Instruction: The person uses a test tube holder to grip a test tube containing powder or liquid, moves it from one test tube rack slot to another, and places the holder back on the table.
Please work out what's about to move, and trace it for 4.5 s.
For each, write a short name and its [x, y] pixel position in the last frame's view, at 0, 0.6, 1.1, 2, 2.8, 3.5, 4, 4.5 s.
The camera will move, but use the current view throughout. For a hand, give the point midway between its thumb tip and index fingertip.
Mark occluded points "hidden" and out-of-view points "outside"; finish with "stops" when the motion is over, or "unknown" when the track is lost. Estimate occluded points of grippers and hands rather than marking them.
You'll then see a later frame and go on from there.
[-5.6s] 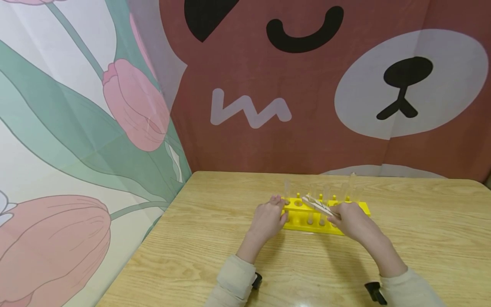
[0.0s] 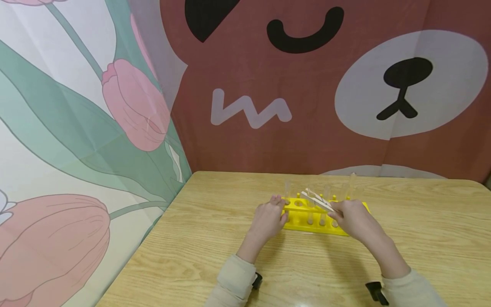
right hand: [335, 219] [334, 218] [332, 215] [333, 216] [333, 207] stops

